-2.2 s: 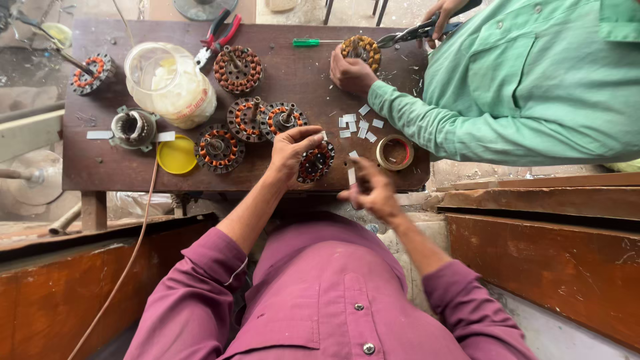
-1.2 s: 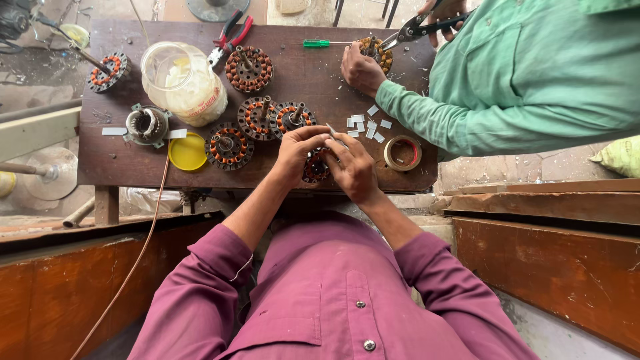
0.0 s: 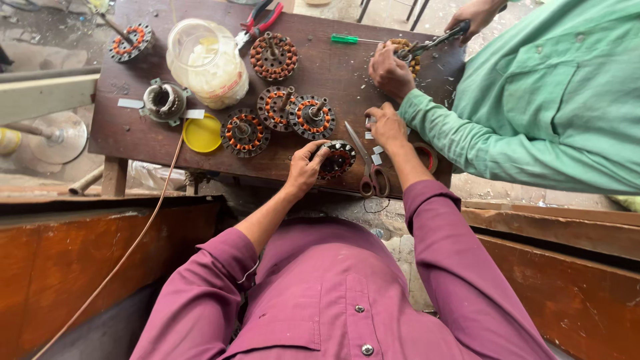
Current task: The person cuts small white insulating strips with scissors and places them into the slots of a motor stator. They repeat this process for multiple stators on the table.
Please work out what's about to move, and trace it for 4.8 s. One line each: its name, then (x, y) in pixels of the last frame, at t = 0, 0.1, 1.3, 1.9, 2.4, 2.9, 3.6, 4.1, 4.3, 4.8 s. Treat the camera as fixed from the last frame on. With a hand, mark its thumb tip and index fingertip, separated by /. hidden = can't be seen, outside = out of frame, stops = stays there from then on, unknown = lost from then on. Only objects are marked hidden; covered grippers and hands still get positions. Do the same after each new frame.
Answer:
small white insulating strip: hidden hidden hidden hidden hidden hidden (334, 130) (336, 137) (340, 142) (347, 146)
left hand: (328, 150)/(331, 142) (328, 149)/(331, 142) (328, 144)/(336, 138) (335, 150)/(330, 141) (326, 151)/(323, 142) (341, 149)/(339, 132) (333, 137)/(335, 130) (334, 142)/(337, 138) (336, 145)/(338, 140) (343, 149)/(342, 144)
right hand: (363, 123)/(363, 110) (363, 122)/(363, 110) (338, 145)/(341, 147) (368, 137)/(372, 130) (365, 135)/(370, 126) (361, 149)/(356, 141) (345, 197)/(350, 156) (339, 197)/(348, 154) (345, 192)/(353, 154) (352, 166)/(351, 150)

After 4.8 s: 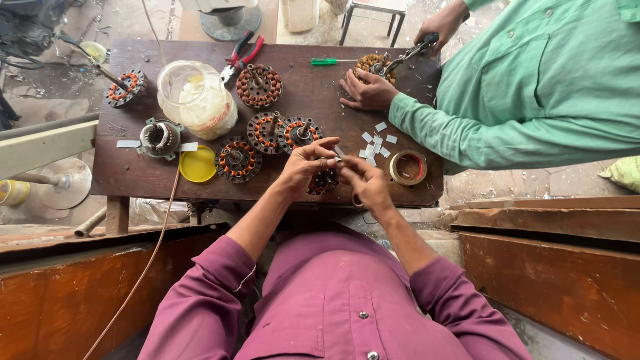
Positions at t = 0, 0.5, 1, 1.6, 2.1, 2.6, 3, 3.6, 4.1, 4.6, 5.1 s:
copper-wound stator with shaft: (322, 180) (322, 180) (325, 173) (323, 173) (323, 176) (202, 178) (119, 143) (114, 150) stops
copper-wound stator with shaft: (301, 135) (301, 135) (301, 135) (301, 135) (301, 135) (301, 135) (301, 135) (300, 141) (323, 177) (303, 163) (292, 165)
small white insulating strip: (337, 160) (332, 156) (321, 159) (322, 158) hidden hidden hidden hidden hidden hidden hidden
left hand: (333, 163)/(332, 158) (331, 158)/(332, 152) (316, 165)/(322, 156) (319, 161)/(325, 153) (319, 153)/(325, 158) (177, 175)/(182, 174) (87, 127)/(76, 135) (204, 152)/(172, 137) (320, 180)/(315, 171) (325, 179)/(316, 161) (332, 188)/(335, 181)
right hand: (345, 178)/(342, 163) (345, 153)/(342, 151) (324, 169)/(326, 168) (325, 165)/(326, 158) (333, 183)/(325, 170) (360, 180)/(362, 166) (323, 191)/(324, 179) (309, 142)/(311, 135) (362, 139)/(365, 132) (351, 155)/(347, 150) (361, 198)/(371, 179)

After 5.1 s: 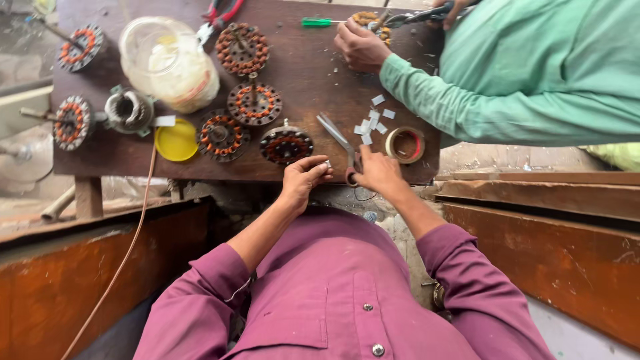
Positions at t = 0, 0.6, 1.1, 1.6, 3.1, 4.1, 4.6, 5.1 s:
scissors with reddish handles: (347, 149) (356, 183) (380, 180) (405, 193) (377, 178) (406, 188) (410, 192) (377, 179)
small white insulating strip: (327, 165) (343, 160) (336, 160) (329, 160) hidden hidden hidden hidden
left hand: (324, 166)/(327, 159) (339, 160)/(342, 155) (345, 146)/(343, 137) (364, 128)/(359, 121) (363, 148)/(366, 142) (364, 144)/(362, 133) (386, 100)/(381, 95) (361, 148)/(365, 144)
right hand: (353, 175)/(364, 156) (342, 216)/(354, 174) (368, 200)/(378, 170) (385, 215)/(400, 191) (363, 202)/(376, 163) (389, 206)/(401, 184) (393, 213)/(406, 189) (365, 206)/(375, 169)

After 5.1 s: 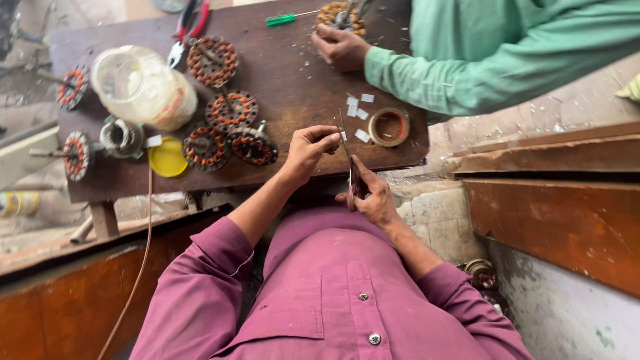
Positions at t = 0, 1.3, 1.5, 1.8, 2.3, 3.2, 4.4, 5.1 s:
scissors with reddish handles: (350, 165) (400, 176) (396, 175) (389, 172) (388, 170) (353, 164) (388, 176) (351, 162)
left hand: (338, 136)/(342, 131) (347, 119)/(354, 104) (347, 118)/(351, 106) (333, 115)/(325, 111) (359, 105)/(366, 94) (341, 134)/(346, 132) (364, 120)/(365, 113) (340, 137)/(343, 132)
right hand: (352, 193)/(356, 155) (389, 199)/(404, 175) (387, 195)/(400, 170) (383, 194)/(394, 169) (382, 192)/(394, 166) (354, 191)/(358, 154) (383, 199)/(393, 171) (352, 190)/(357, 152)

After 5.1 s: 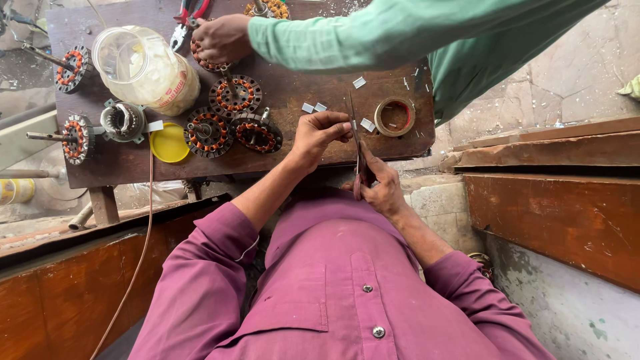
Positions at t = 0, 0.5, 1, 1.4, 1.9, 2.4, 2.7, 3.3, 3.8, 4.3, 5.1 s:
scissors with reddish handles: (357, 150) (401, 147) (400, 158) (401, 139) (406, 110) (372, 152) (371, 148) (405, 110) (407, 119) stops
small white insulating strip: (367, 125) (367, 125) (364, 123) (372, 134) (379, 133) (369, 125) (369, 124) (352, 134) (342, 140) (325, 142) (292, 161)
left hand: (346, 125)/(348, 120) (350, 117)/(351, 108) (361, 122)/(362, 116) (366, 134)/(364, 130) (377, 131)/(381, 122) (363, 123)/(367, 118) (362, 123)/(366, 117) (348, 132)/(353, 123) (336, 143)/(339, 133) (320, 149)/(319, 139) (285, 170)/(287, 161)
right hand: (357, 180)/(363, 140) (391, 164)/(405, 133) (392, 178)/(405, 153) (383, 162)/(400, 137) (382, 131)/(400, 109) (368, 181)/(377, 142) (355, 186)/(377, 135) (397, 143)/(403, 118) (349, 141)/(344, 135) (329, 142)/(327, 137) (291, 169)/(296, 161)

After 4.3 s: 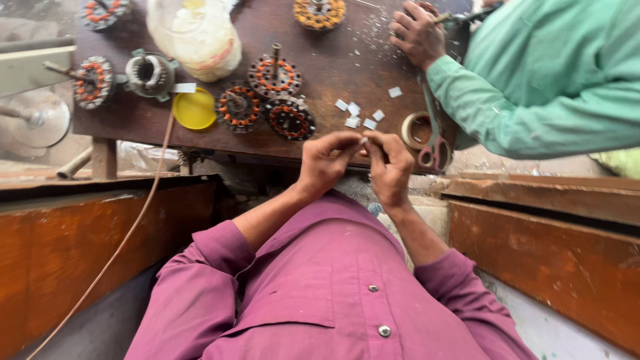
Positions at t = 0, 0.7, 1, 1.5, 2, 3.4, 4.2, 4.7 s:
copper-wound stator with shaft: (290, 118) (290, 118) (290, 118) (317, 121) (310, 122) (318, 118) stops
small white insulating strip: (363, 142) (324, 154) (324, 151) hidden hidden hidden hidden hidden
small white insulating strip: hidden hidden hidden hidden hidden (335, 107) (316, 103) hidden
left hand: (358, 148)/(359, 137) (312, 161)/(317, 153) (314, 153)/(318, 148) (302, 112)/(303, 100) (308, 105)/(318, 103) (309, 107)/(313, 97) (310, 105)/(317, 97) (315, 107)/(308, 97)
right hand: (366, 143)/(366, 137) (324, 162)/(329, 155) (331, 158)/(331, 154) (337, 135)/(342, 141) (316, 108)/(319, 108) (338, 111)/(339, 108) (319, 109)/(320, 102) (350, 103)/(351, 98)

